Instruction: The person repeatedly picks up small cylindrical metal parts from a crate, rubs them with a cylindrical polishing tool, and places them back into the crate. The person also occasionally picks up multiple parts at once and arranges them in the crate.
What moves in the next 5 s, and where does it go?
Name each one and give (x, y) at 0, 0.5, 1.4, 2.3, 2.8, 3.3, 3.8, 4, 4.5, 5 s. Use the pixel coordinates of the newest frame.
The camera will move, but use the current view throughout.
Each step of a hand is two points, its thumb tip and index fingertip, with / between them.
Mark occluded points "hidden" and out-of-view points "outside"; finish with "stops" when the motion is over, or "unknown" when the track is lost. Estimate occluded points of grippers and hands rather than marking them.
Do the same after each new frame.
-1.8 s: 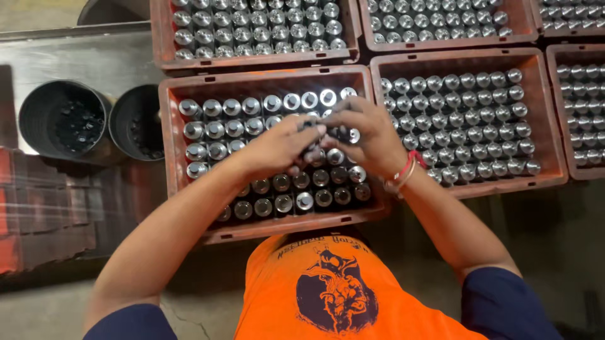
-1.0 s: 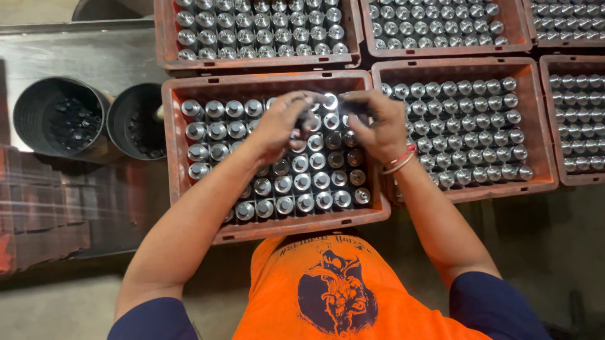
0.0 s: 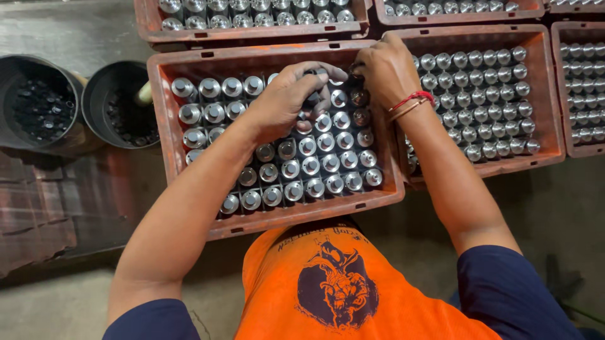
handful of small black parts: (312, 93) (318, 97) (316, 104) (330, 111) (318, 107) (317, 106) (329, 109) (336, 123) (342, 138) (329, 132)
left hand: (325, 75)/(345, 78) (330, 80)/(347, 82) (333, 74)/(332, 96) (351, 99)/(339, 121) (329, 69)/(328, 102) (326, 59)/(326, 101) (337, 75)/(330, 125) (349, 95)/(331, 141) (352, 104)/(340, 154) (340, 118)/(351, 125)
right hand: (359, 68)/(360, 65) (354, 69)/(357, 45) (366, 95)/(369, 84) (339, 117)/(342, 94) (362, 114)/(368, 106) (373, 120)/(365, 110) (363, 120)/(366, 105) (351, 125)/(355, 100) (359, 137)/(362, 124) (377, 138)/(376, 137)

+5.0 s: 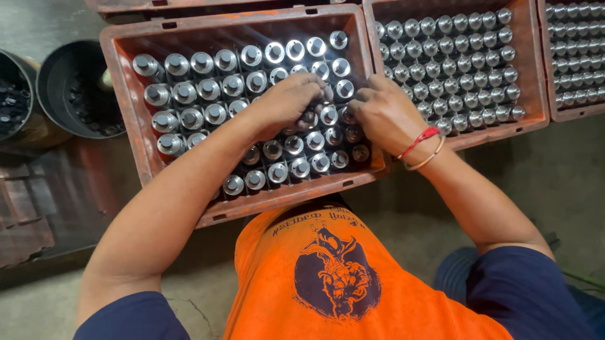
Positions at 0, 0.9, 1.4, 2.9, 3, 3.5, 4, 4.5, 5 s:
handful of small black parts: (310, 109) (327, 110) (316, 98) (299, 87) (282, 75) (67, 23) (23, 113) hidden hidden
left hand: (321, 92)/(333, 100) (342, 114)/(336, 103) (332, 95)/(324, 93) (319, 61)/(311, 91) (298, 40)/(297, 72) outside outside outside (34, 36)/(8, 21)
right hand: (361, 112)/(359, 111) (349, 124)/(343, 99) (363, 136)/(354, 124) (368, 161)/(366, 158) (368, 161)/(364, 158) (366, 151)/(371, 150) (375, 146)/(374, 141) (384, 151)/(392, 143) (376, 150)/(384, 142)

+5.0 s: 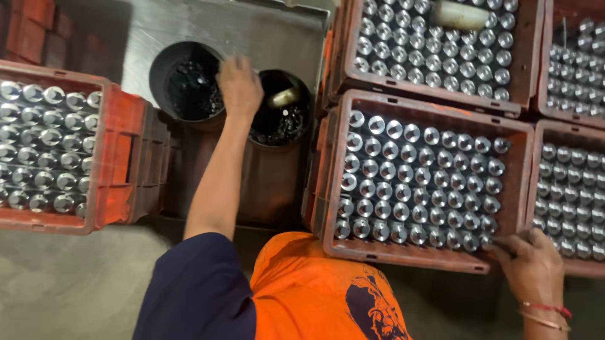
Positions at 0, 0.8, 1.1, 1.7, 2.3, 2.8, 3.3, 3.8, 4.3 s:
cream cylindrical tool: (284, 97) (320, 142) (391, 200) (382, 223) (403, 144) (401, 105) (411, 111) (394, 166) (383, 206)
left hand: (259, 67)/(249, 53) (330, 162)/(310, 138) (385, 234)/(365, 189) (365, 259)/(315, 212) (366, 261)/(319, 209) (358, 262)/(316, 207) (352, 263)/(313, 207) stops
right hand: (489, 246)/(499, 241) (440, 223)/(471, 176) (387, 204)/(405, 165) (375, 236)/(382, 202) (371, 159)/(372, 132) (382, 115)/(409, 81) (402, 113)/(418, 78) (380, 177)/(389, 141) (382, 214)/(379, 188)

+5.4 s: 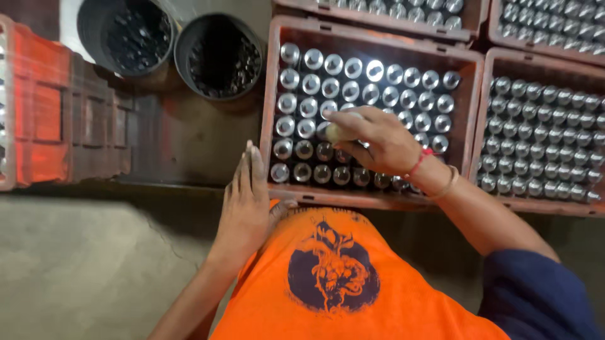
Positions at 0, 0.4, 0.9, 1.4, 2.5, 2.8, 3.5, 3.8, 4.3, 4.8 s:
cream cylindrical tool: (341, 130) (380, 63) (386, 31) (382, 80) (399, 178) (429, 166) (387, 113) (406, 77) (426, 74) (410, 124)
right hand: (340, 141)/(338, 114) (362, 87)/(350, 64) (374, 44)/outside (374, 87)/(388, 50) (361, 202)/(361, 183) (406, 178)/(428, 156) (380, 120)/(394, 84) (400, 81)/(405, 55) (417, 78)/(441, 40) (414, 131)/(425, 102)

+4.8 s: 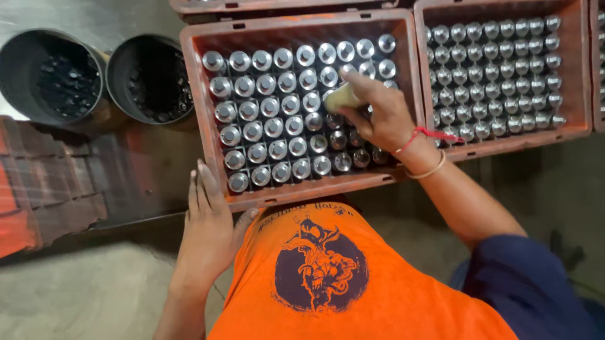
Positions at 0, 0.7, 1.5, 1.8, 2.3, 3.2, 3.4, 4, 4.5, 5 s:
cream cylindrical tool: (344, 97) (399, 139) (407, 111) (395, 87) (390, 35) (396, 81) (425, 86) (437, 152) (436, 161) (462, 168)
left hand: (257, 211)/(199, 165) (232, 168)/(196, 139) (240, 164)/(191, 133) (237, 164)/(191, 132) (233, 159)/(190, 129) (234, 164)/(193, 132) (236, 166)/(194, 133) (233, 169)/(193, 131) (248, 167)/(206, 128) (388, 106)/(399, 102)
right hand: (352, 103)/(349, 72) (381, 153)/(393, 121) (390, 124)/(416, 94) (375, 103)/(384, 74) (373, 45)/outside (392, 86)/(415, 41) (403, 98)/(417, 67) (410, 157)/(426, 138) (430, 164)/(463, 145) (467, 175)/(505, 164)

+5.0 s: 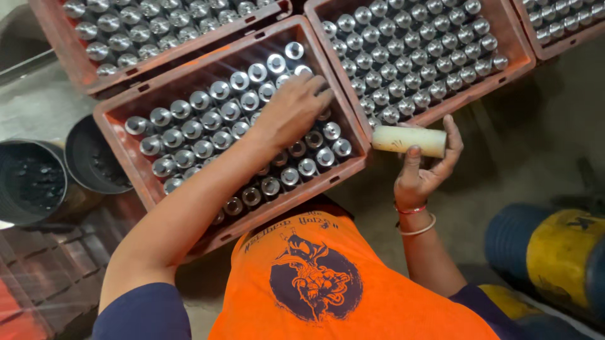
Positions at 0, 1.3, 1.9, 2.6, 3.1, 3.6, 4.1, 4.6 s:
cream cylindrical tool: (408, 141) (419, 134) (389, 106) (312, 97) (297, 45) (265, 29) (27, 187) outside
left hand: (317, 103)/(328, 95) (333, 137)/(333, 132) (333, 139)/(339, 128) (195, 187)/(142, 175) (187, 190)/(130, 177) (186, 192)/(132, 178) (72, 185)/(33, 182) (21, 168)/outside
right hand: (413, 147)/(449, 122) (419, 142)/(453, 117) (389, 114)/(423, 80) (327, 107)/(321, 73) (309, 55)/(305, 11) (285, 32)/outside (237, 152)/(228, 117) (288, 136)/(292, 122)

